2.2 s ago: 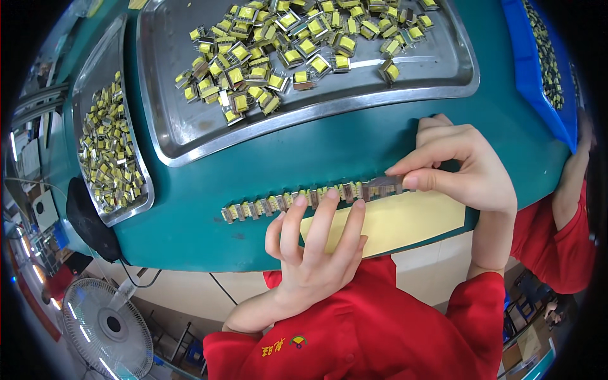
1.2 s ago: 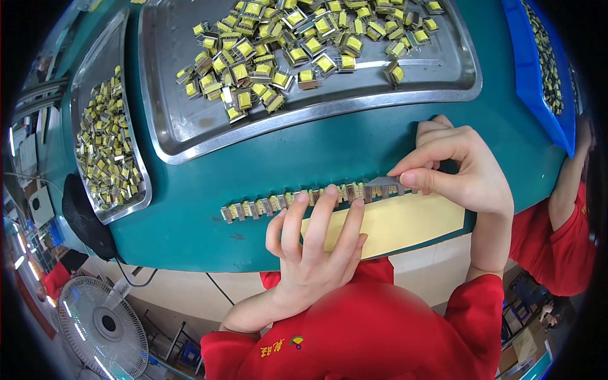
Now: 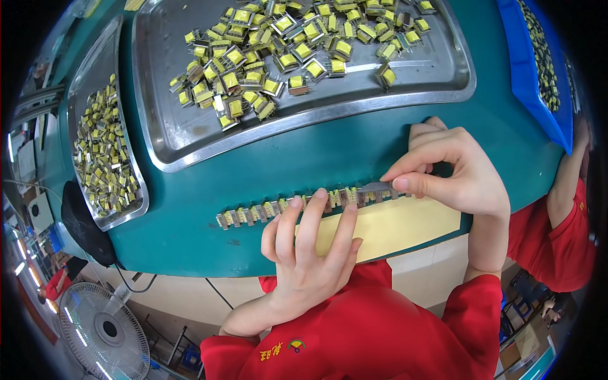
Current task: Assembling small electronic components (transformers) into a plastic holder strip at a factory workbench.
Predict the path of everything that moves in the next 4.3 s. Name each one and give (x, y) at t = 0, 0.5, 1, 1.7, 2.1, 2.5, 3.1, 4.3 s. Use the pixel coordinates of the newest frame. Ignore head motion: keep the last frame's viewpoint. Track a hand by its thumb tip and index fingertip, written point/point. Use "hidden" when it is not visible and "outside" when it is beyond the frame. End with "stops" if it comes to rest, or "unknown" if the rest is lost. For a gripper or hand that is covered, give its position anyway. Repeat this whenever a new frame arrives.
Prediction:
thin metal blade: (379, 185) (378, 185) (378, 186) (383, 170) (394, 180) (392, 181) (389, 181) (402, 175)
left hand: (348, 237)/(350, 207) (347, 238)/(346, 208) (348, 237)/(347, 207) (343, 233)/(358, 204) (349, 235)/(357, 205) (352, 238)/(365, 209) (351, 237)/(367, 208) (365, 235)/(374, 209)
right hand: (395, 191)/(392, 179) (394, 189)/(392, 179) (395, 188)/(391, 180) (400, 171)/(395, 166) (410, 180)/(406, 172) (407, 179)/(402, 172) (408, 178)/(402, 174) (418, 167)/(413, 163)

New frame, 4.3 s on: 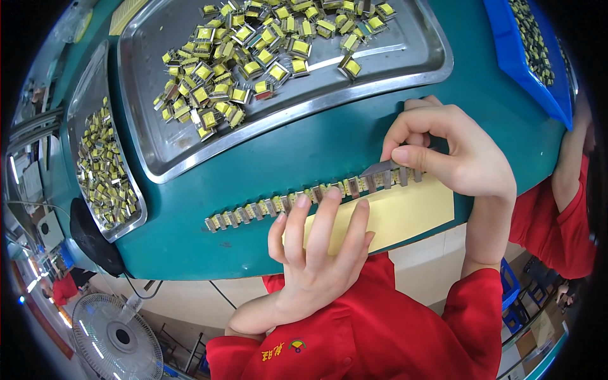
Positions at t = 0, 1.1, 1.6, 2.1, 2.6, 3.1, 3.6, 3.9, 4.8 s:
thin metal blade: (382, 166) (360, 145) (360, 114) (388, 100) (366, 98) (387, 140) (387, 122) (383, 139) (378, 173)
left hand: (353, 231)/(358, 204) (379, 245)/(398, 223) (373, 245)/(395, 223) (369, 250)/(387, 228) (375, 259)/(393, 245) (378, 264)/(366, 275) (379, 241)/(396, 238) (387, 248)/(398, 242) (377, 236)/(363, 213)
right hand: (398, 156)/(393, 152) (375, 138)/(357, 139) (381, 109)/(350, 107) (402, 105)/(394, 113) (389, 102)/(373, 94) (403, 142)/(400, 133) (403, 127)/(398, 122) (397, 142)/(395, 136) (392, 169)/(392, 162)

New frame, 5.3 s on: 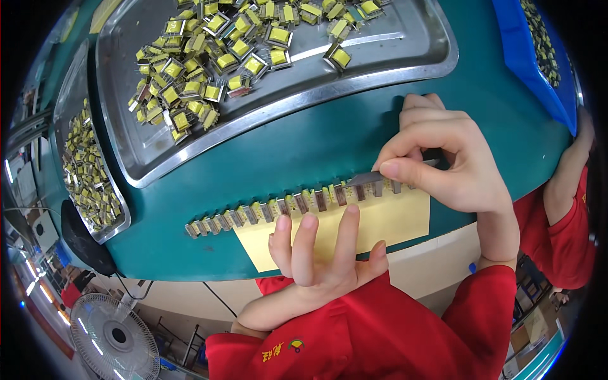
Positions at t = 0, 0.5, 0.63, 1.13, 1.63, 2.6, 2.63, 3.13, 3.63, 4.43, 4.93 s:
thin metal blade: (369, 177) (371, 178) (371, 179) (370, 177) (372, 161) (383, 173) (382, 172) (382, 173) (383, 171) (391, 169) (391, 169)
left hand: (381, 245)/(344, 209) (384, 240)/(341, 204) (383, 241)/(340, 205) (383, 240)/(354, 200) (379, 231)/(348, 197) (388, 236)/(355, 202) (388, 236)/(355, 201) (389, 237)/(357, 200) (390, 236)/(363, 196) (389, 234)/(380, 201) (391, 232)/(379, 198)
right hand: (388, 174)/(390, 165) (390, 177)/(393, 167) (391, 177)/(394, 168) (389, 173)/(391, 167) (389, 155)/(391, 152) (401, 173)/(407, 164) (401, 173)/(407, 164) (400, 175)/(406, 165) (400, 169)/(406, 160) (408, 166)/(416, 159) (409, 167)/(415, 160)

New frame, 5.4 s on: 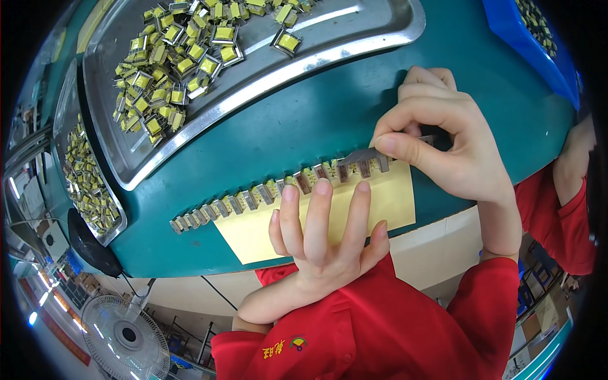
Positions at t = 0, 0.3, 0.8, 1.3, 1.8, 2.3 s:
thin metal blade: (365, 154) (365, 154) (364, 139) (373, 148) stops
right hand: (385, 150)/(391, 142) (383, 150)/(390, 141) (384, 132)/(392, 127) (391, 140)/(401, 135) stops

